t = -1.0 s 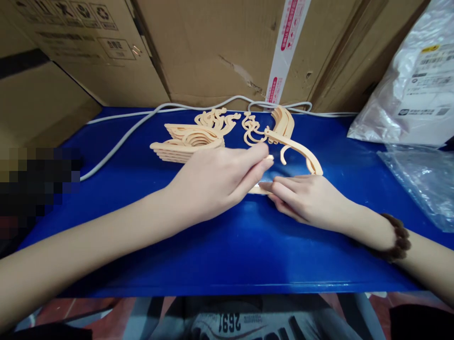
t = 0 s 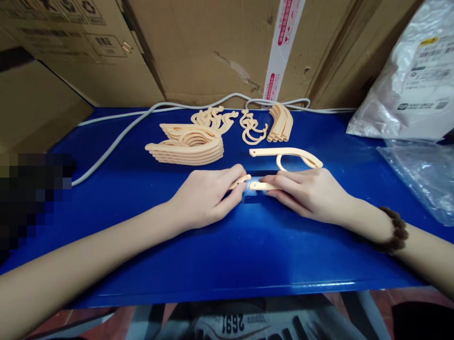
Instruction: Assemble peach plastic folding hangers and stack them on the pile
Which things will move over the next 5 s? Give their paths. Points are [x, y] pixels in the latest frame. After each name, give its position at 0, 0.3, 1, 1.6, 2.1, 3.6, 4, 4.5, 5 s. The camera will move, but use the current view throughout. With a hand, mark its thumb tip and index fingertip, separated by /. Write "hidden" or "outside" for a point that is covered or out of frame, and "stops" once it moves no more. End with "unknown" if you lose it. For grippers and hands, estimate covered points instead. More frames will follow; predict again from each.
peach hanger extension piece: [238, 182] [240, 181] [244, 183] [244, 190] hidden hidden [241, 189] stops
left hand: [246, 185]/[241, 187] [243, 183]/[241, 188] [246, 188]/[240, 194] [249, 197]/[235, 192] [248, 192]/[233, 192] stops

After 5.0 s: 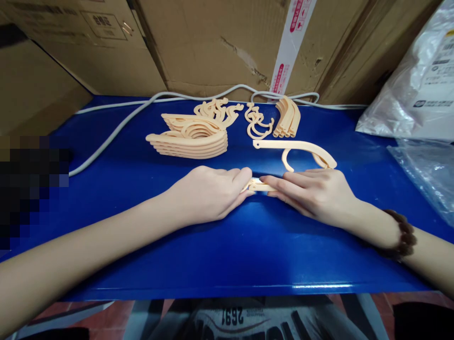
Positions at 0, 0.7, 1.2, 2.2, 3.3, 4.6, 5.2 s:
peach folding hanger body with hook: [297, 162] [287, 167] [286, 168] [288, 166] [284, 156] [283, 174] [283, 173]
peach hanger extension piece: [245, 187] hidden hidden hidden [236, 181] [241, 175] [251, 176]
left hand: [250, 188]/[238, 188] [251, 190]/[235, 191] [252, 191]/[236, 194] [250, 190]/[236, 193] [245, 177]/[232, 179] [237, 184]/[254, 187] [239, 180]/[257, 183]
right hand: [274, 193]/[265, 179] [273, 195]/[260, 183] [274, 196]/[259, 184] [271, 194]/[260, 182] [286, 170]/[283, 165] [284, 166]/[276, 160] [283, 165]/[276, 158]

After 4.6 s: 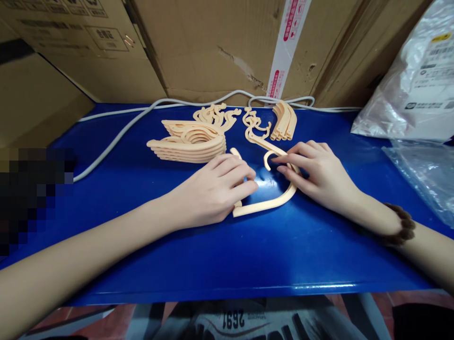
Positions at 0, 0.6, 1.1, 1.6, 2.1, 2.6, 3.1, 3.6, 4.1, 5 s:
peach folding hanger body with hook: [279, 176] [280, 175] [280, 175] [279, 175] [280, 174] [279, 174] [273, 172] [266, 183] [256, 195] [253, 195]
peach hanger extension piece: [239, 178] [248, 179] [254, 180] [254, 180] [260, 186] [266, 193] [251, 180] [253, 174] [255, 174] [257, 172]
left hand: [235, 187]/[251, 189] [237, 183]/[254, 185] [239, 182]/[260, 185] [253, 206]/[258, 187] [252, 201]/[260, 194] [251, 201]/[262, 193] [245, 182]/[252, 172] [245, 184]/[249, 171] [255, 195]/[252, 181] [259, 208]/[258, 181]
right hand: [280, 168]/[273, 162] [280, 168]/[273, 161] [280, 168]/[274, 161] [279, 168]/[273, 159] [279, 167]/[272, 157] [278, 169]/[272, 160] [277, 173]/[273, 167] [268, 196]/[271, 186] [269, 211]/[265, 207] [269, 209]/[278, 207]

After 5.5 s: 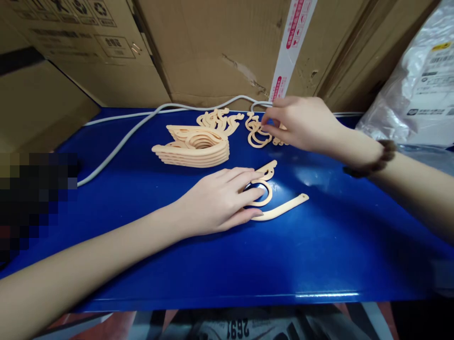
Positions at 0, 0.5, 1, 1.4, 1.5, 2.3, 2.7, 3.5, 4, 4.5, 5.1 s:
peach folding hanger body with hook: [261, 198] [259, 198] [259, 198] [257, 195] [256, 194] [254, 190] [251, 190] [253, 186] stops
peach hanger extension piece: [262, 176] [261, 175] [261, 175] [260, 173] [259, 173] [254, 169] [255, 171] [256, 167] stops
peach hanger extension piece: [233, 125] [233, 125] [232, 123] [245, 111] [252, 106] [303, 179] [301, 163] [290, 175] [298, 179] [297, 179] [289, 185]
left hand: [260, 210]/[263, 193] [257, 201]/[257, 193] [261, 217]/[267, 201] [262, 220]/[262, 203] [262, 219]/[259, 204] [261, 212]/[256, 202] [246, 206]/[250, 203] [256, 202]/[251, 203] [256, 196]/[251, 198] [255, 196]/[250, 199] [257, 199]/[256, 197]
right hand: [264, 127]/[265, 125] [242, 115]/[245, 113] [239, 117]/[246, 121] [257, 101]/[258, 101] [267, 92]/[268, 96] [286, 189]/[304, 186] [296, 169]/[301, 174] [291, 178]/[302, 190] [289, 191]/[293, 196] [284, 186]/[293, 193] [282, 192]/[290, 197]

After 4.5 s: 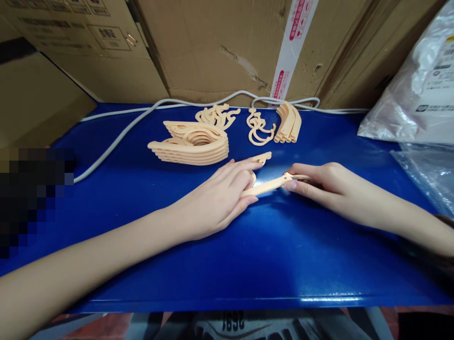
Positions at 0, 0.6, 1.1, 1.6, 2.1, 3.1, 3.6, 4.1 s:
peach hanger extension piece: [300, 178] [291, 184] [285, 179] hidden hidden [297, 193] stops
right hand: [286, 185]/[295, 193] [284, 191]/[292, 197] [284, 191]/[289, 186] [284, 189]/[288, 183] [283, 190]/[290, 185] [283, 194]/[280, 188] stops

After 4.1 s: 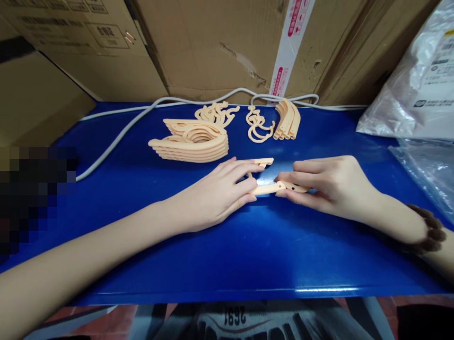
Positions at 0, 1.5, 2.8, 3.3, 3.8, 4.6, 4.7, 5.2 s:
peach folding hanger body with hook: [253, 182] [253, 184] [247, 196] [247, 193] [246, 199] [244, 197] stops
peach hanger extension piece: [298, 188] [301, 191] [300, 204] [295, 187] [273, 210] [272, 224] [272, 222] hidden
left hand: [254, 197]/[255, 195] [255, 199]/[256, 198] [250, 191]/[261, 181] [254, 190]/[257, 174] [254, 190]/[256, 175] [252, 191]/[255, 179] stops
right hand: [283, 192]/[278, 182] [282, 198]/[278, 196] [277, 254]/[294, 227] [277, 208]/[288, 192] [272, 252]/[268, 223] [274, 230]/[255, 233] [273, 229]/[256, 230] [270, 222]/[258, 221]

